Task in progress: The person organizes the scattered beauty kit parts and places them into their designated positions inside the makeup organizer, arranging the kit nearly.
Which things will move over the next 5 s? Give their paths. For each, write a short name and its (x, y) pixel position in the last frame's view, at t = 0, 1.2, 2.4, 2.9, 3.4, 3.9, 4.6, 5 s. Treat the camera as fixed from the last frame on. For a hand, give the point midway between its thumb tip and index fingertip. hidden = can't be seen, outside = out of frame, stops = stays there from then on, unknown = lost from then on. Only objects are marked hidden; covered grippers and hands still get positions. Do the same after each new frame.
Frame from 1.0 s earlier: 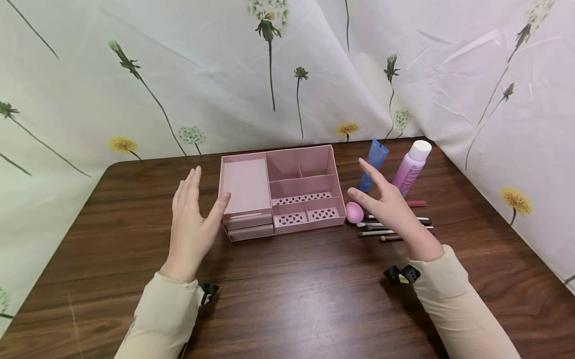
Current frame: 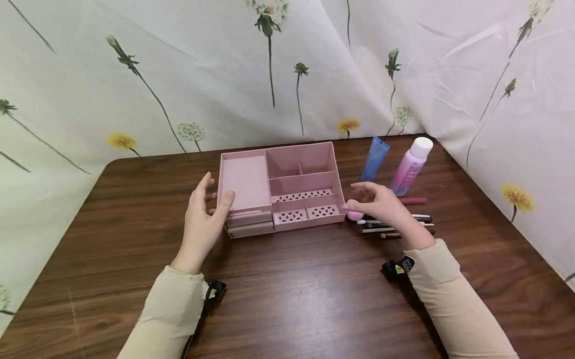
pink makeup sponge: (354, 210) (355, 207) (339, 197) (320, 202) (303, 202) (294, 207) stops
left hand: (209, 181) (222, 190) stops
right hand: (337, 195) (338, 205) (325, 195) (305, 200) (288, 201) (278, 207) (280, 208) (282, 210)

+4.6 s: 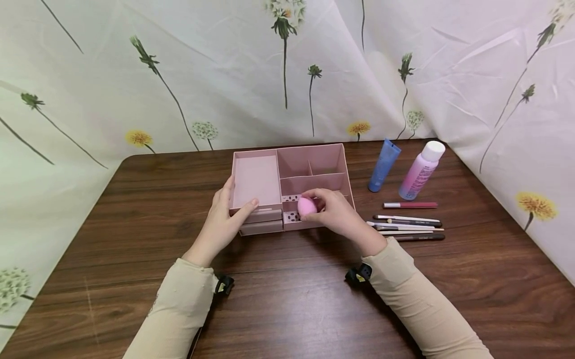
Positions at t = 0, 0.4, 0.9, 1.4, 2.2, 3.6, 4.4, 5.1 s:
red lip pencil with silver cap: (411, 204) (411, 204) (411, 204) (411, 204) (411, 204) (411, 204) (405, 208) (403, 194)
right hand: (291, 207) (292, 209) (292, 212) (295, 206) (339, 188) (382, 204) (380, 209) (374, 192)

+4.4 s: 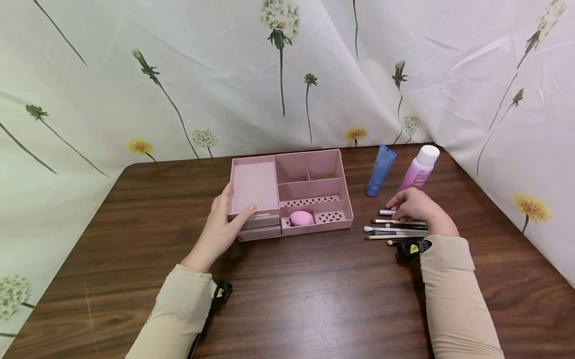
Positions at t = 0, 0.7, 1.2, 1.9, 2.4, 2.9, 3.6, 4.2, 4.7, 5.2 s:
red lip pencil with silver cap: (392, 211) (385, 198) (374, 191) (342, 199) (317, 199) (304, 198) (302, 200) (299, 200) hidden hidden
right hand: (377, 213) (371, 196) (358, 184) (323, 188) (301, 192) (288, 194) (286, 198) (288, 196) (292, 194) (303, 188)

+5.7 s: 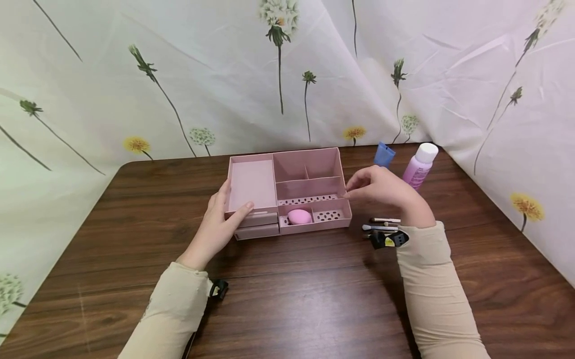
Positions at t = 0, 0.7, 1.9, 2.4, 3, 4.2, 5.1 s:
white-handled makeup brush: (393, 220) (393, 220) (393, 220) (389, 219) (404, 220) (360, 201) (318, 194)
right hand: (334, 194) (356, 203) (376, 220) (379, 222) (379, 222) (350, 202) (302, 184)

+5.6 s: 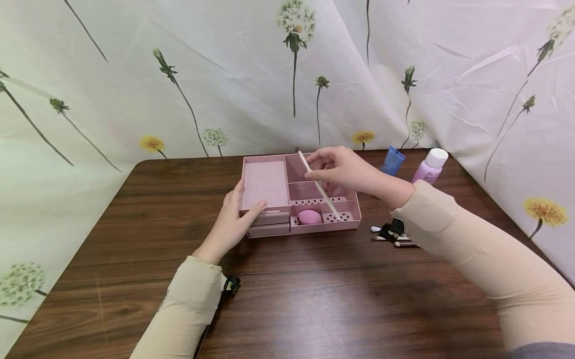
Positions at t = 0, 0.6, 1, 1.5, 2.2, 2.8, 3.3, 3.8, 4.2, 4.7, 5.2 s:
white-handled makeup brush: (319, 184) (292, 180) (283, 178) (279, 178) (248, 186) stops
right hand: (294, 173) (273, 167) (269, 162) (265, 161) (266, 160) (291, 152) (336, 143) (371, 136) (387, 138) (384, 149) (379, 158)

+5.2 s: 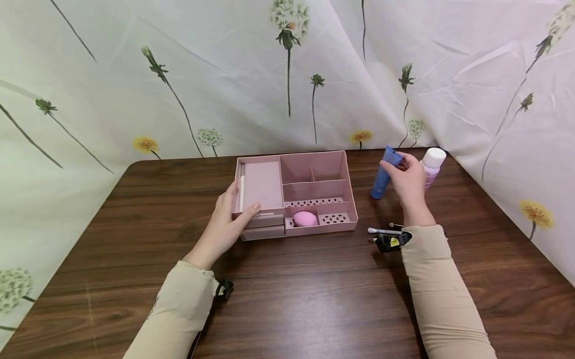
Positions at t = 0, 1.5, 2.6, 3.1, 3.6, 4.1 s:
blue cosmetic tube: (385, 173) (385, 161) (346, 144) (320, 149) (308, 154) (302, 160)
right hand: (375, 157) (373, 154) (338, 140) (310, 143) (297, 147) (290, 154)

